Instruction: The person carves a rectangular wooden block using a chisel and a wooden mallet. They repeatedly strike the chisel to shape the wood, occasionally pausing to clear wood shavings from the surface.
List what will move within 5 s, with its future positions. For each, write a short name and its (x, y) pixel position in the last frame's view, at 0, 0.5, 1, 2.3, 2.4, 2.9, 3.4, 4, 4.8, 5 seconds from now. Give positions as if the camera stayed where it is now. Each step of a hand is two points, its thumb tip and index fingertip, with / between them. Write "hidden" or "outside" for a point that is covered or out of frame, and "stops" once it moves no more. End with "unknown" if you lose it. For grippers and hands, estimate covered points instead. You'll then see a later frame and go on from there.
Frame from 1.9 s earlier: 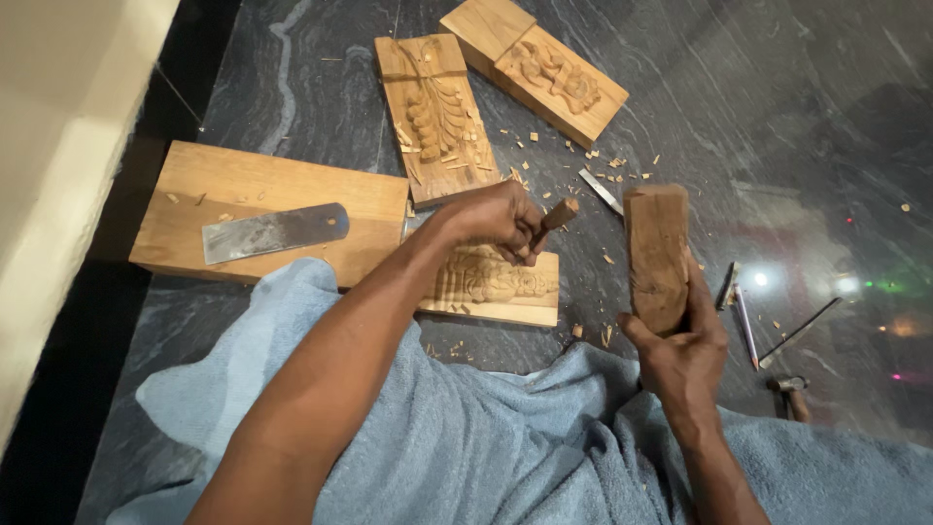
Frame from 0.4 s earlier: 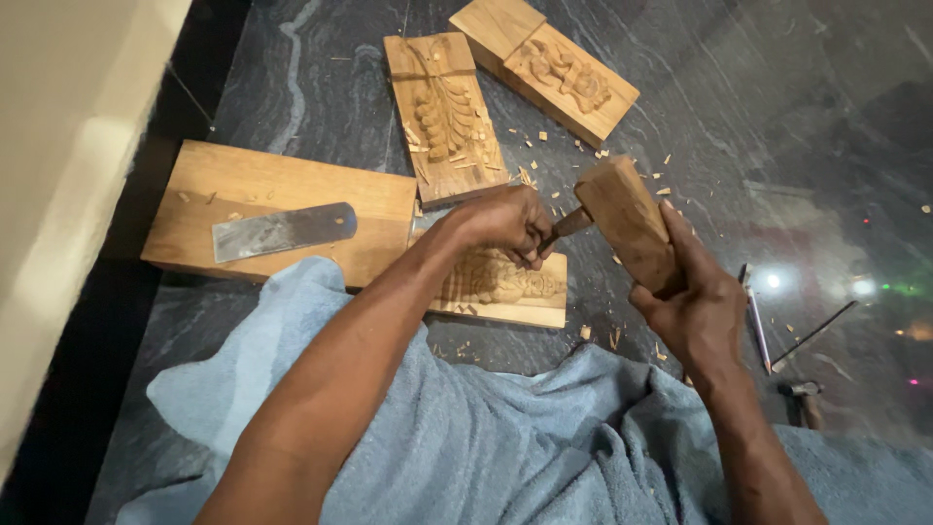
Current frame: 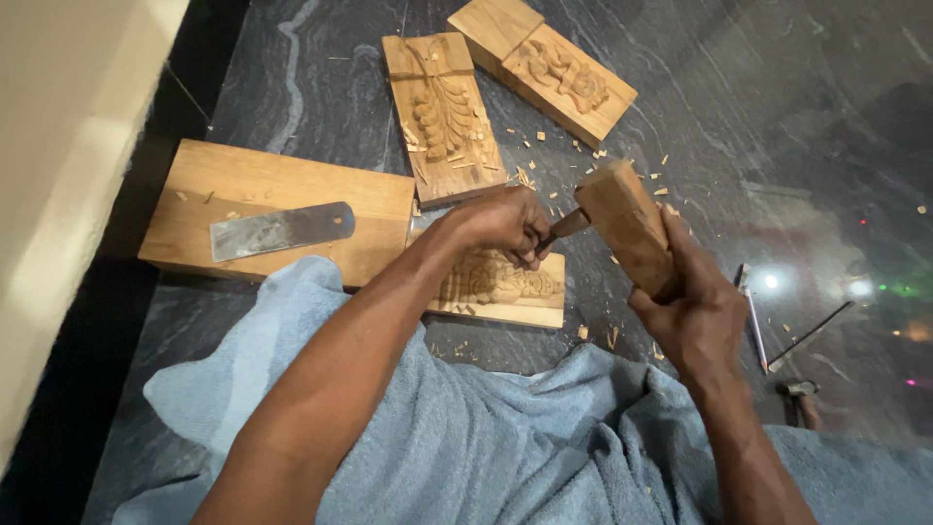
brown wooden block mallet: (636, 238) (672, 248) (667, 249) (622, 209) (630, 201) (656, 208) (645, 252) (638, 253) (609, 203) (621, 189)
small chisel with dark wooden handle: (553, 236) (535, 217) (535, 216) (539, 225) (537, 225) (536, 204) (520, 214) (522, 220) (531, 225) (531, 226)
left hand: (536, 259)/(540, 260) (527, 242)/(533, 237) (529, 243)/(536, 238) (526, 250)/(533, 246) (526, 248)/(533, 247) (524, 224)/(538, 221) (519, 240)/(521, 232) (519, 247)/(522, 237) stops
right hand: (635, 294)/(672, 213) (646, 300)/(706, 232) (640, 300)/(700, 232) (626, 268)/(641, 183) (633, 261)/(652, 176) (636, 260)/(687, 179) (628, 306)/(671, 235) (620, 307)/(662, 236) (619, 265)/(633, 177) (615, 248)/(645, 156)

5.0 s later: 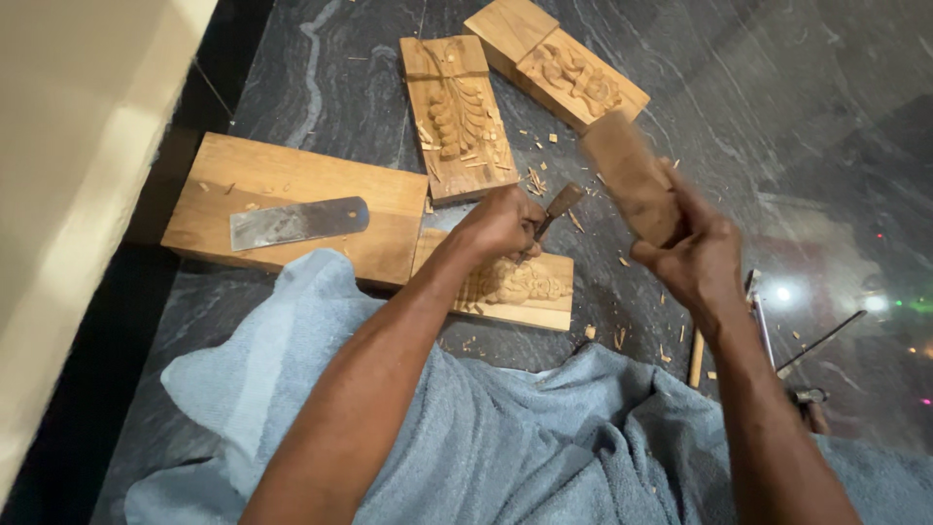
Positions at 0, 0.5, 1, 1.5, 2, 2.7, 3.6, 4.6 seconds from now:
brown wooden block mallet: (639, 188) (617, 193) (659, 241) (644, 256) (650, 192) (672, 216) (671, 244) (689, 307)
small chisel with dark wooden handle: (545, 223) (542, 225) (514, 207) (522, 217) (532, 228) (511, 187) (538, 225) (566, 241)
left hand: (536, 248)/(538, 240) (532, 253)/(533, 238) (522, 230)/(522, 218) (524, 248)/(526, 237) (527, 248)/(530, 241) (522, 212)/(523, 202) (532, 247)/(540, 245) (542, 262)/(556, 260)
right hand: (631, 247)/(664, 156) (628, 254)/(630, 158) (642, 294)/(687, 219) (631, 311)/(669, 243) (635, 254)/(682, 167) (650, 276)/(699, 199) (642, 294)/(694, 232) (656, 359)/(709, 299)

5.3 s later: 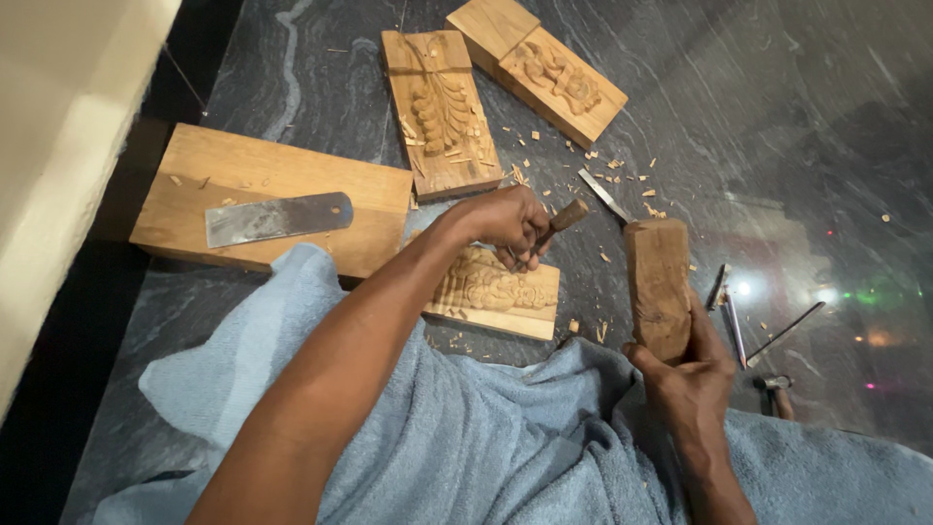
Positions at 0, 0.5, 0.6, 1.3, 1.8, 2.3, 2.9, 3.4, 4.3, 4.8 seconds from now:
brown wooden block mallet: (660, 296) (659, 296) (658, 295) (649, 237) (679, 238) (671, 247) (667, 243) (639, 253) (666, 250) (660, 250)
right hand: (631, 347)/(681, 288) (629, 345)/(681, 287) (629, 346)/(680, 289) (632, 286)/(682, 207) (648, 286)/(709, 222) (641, 298)/(697, 235) (640, 292)/(701, 221) (630, 304)/(671, 231) (641, 300)/(698, 233) (632, 301)/(695, 233)

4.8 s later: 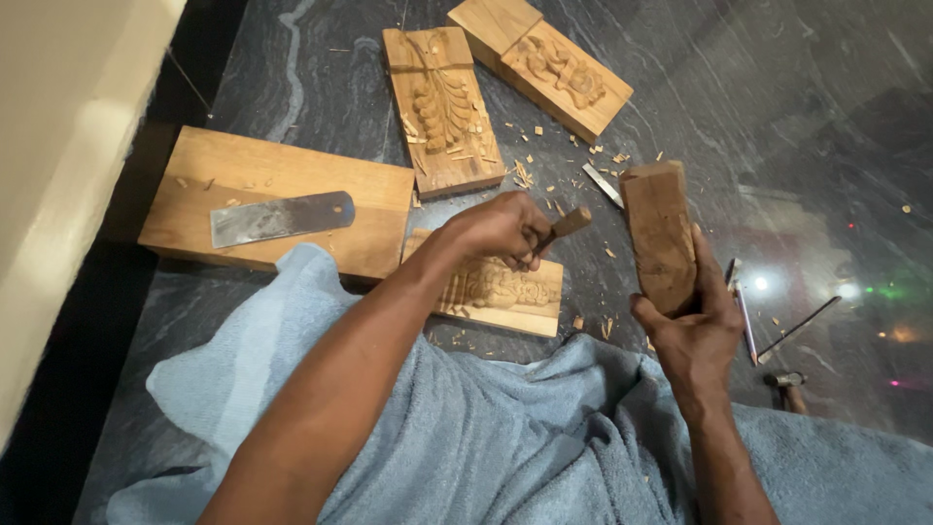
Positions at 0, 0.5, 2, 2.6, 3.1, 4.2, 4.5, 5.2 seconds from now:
brown wooden block mallet: (662, 246) (645, 253) (601, 279) (604, 283) (597, 291) stops
small chisel with dark wooden handle: (550, 238) (552, 244) (465, 173) (575, 295) (555, 302) (532, 314) (551, 308) (630, 289)
pale wooden block with carved deity figure: (483, 286) (483, 286) (483, 286) (483, 286) (470, 284) (463, 291) (461, 294) (481, 286)
left hand: (534, 252)/(541, 259) (527, 255)/(533, 267) (471, 182)/(483, 180) (491, 236)/(486, 174) (450, 326)/(471, 241) (479, 355)/(477, 246) (482, 359)/(479, 241) (506, 345)/(449, 245)
right hand: (634, 299)/(697, 229) (630, 298)/(684, 224) (567, 307)/(605, 270) (570, 299)/(572, 272) (552, 303)/(548, 282) (534, 331)/(524, 297) (556, 319)/(548, 294) (632, 298)/(626, 274)

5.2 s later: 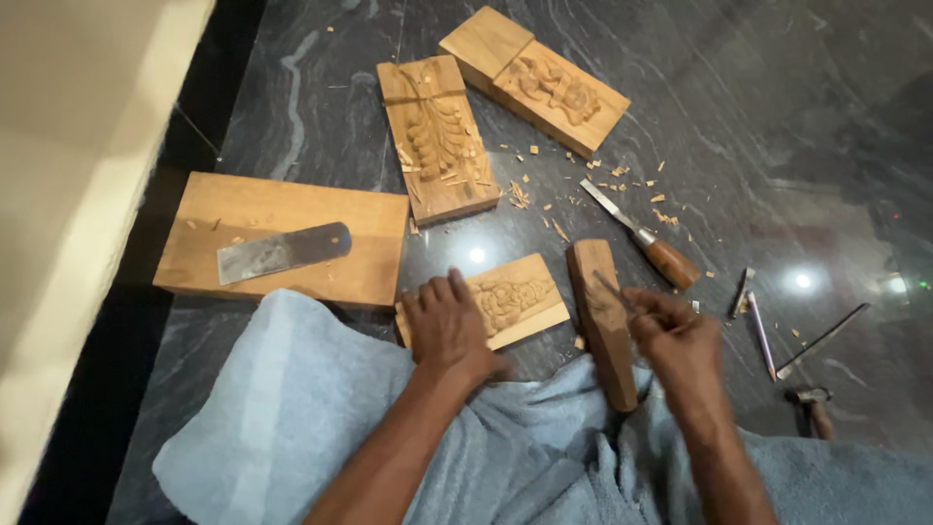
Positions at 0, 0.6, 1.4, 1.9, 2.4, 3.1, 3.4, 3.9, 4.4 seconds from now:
brown wooden block mallet: (604, 321) (604, 321) (604, 321) (604, 321) (586, 309) (576, 262) (572, 260) (557, 252) (562, 259)
small chisel with dark wooden handle: (634, 308) (577, 292) (558, 258) (520, 241) (523, 243) (518, 240) stops
pale wooden block with carved deity figure: (484, 309) (460, 276) (463, 288) stops
left hand: (509, 370)/(448, 271) (480, 324)/(424, 285) (596, 273)/(603, 205) (555, 249)/(561, 236) (553, 245)/(553, 236) (553, 239)/(552, 234) (549, 242)/(548, 234) stops
right hand: (637, 317)/(630, 292) (589, 290)/(590, 280) (602, 248)/(595, 238) (620, 320)/(636, 301) (596, 343)/(614, 311) (592, 314)/(625, 268) (591, 312)/(620, 267) (580, 302)/(612, 246) (588, 311)/(606, 263)

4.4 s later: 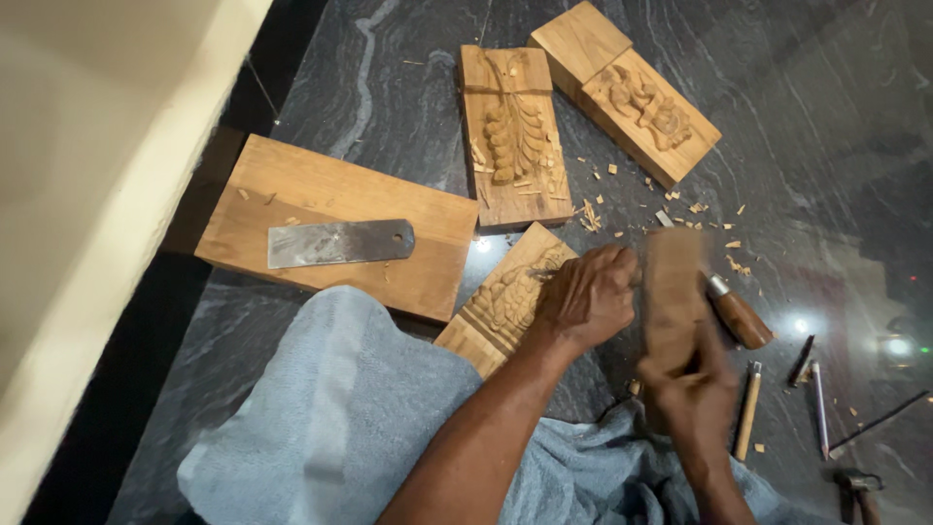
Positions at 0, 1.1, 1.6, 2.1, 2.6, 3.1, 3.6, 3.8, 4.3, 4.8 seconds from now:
brown wooden block mallet: (672, 321) (664, 317) (685, 314) (659, 301) (667, 297) (653, 296) (660, 296) (671, 305) (675, 306) (649, 291)
small chisel with dark wooden handle: (585, 273) (579, 269) (585, 264) (575, 262) (568, 260) (566, 258) (564, 257) (586, 266) (563, 257) (561, 257)
left hand: (617, 283)/(624, 278) (617, 274)/(622, 270) (626, 273)/(634, 271) (614, 262)/(618, 256) (607, 259)/(609, 254) (601, 256)/(604, 250) (602, 252)/(602, 251) (615, 263)/(621, 261) (597, 254)/(601, 248) (596, 252)/(599, 247)
right hand: (648, 361)/(675, 313) (645, 356)/(687, 297) (655, 351)/(692, 305) (642, 338)/(686, 279) (641, 332)/(689, 277) (638, 336)/(687, 270) (638, 334)/(692, 276) (650, 341)/(681, 293) (651, 343)/(685, 295) (636, 331)/(684, 266)

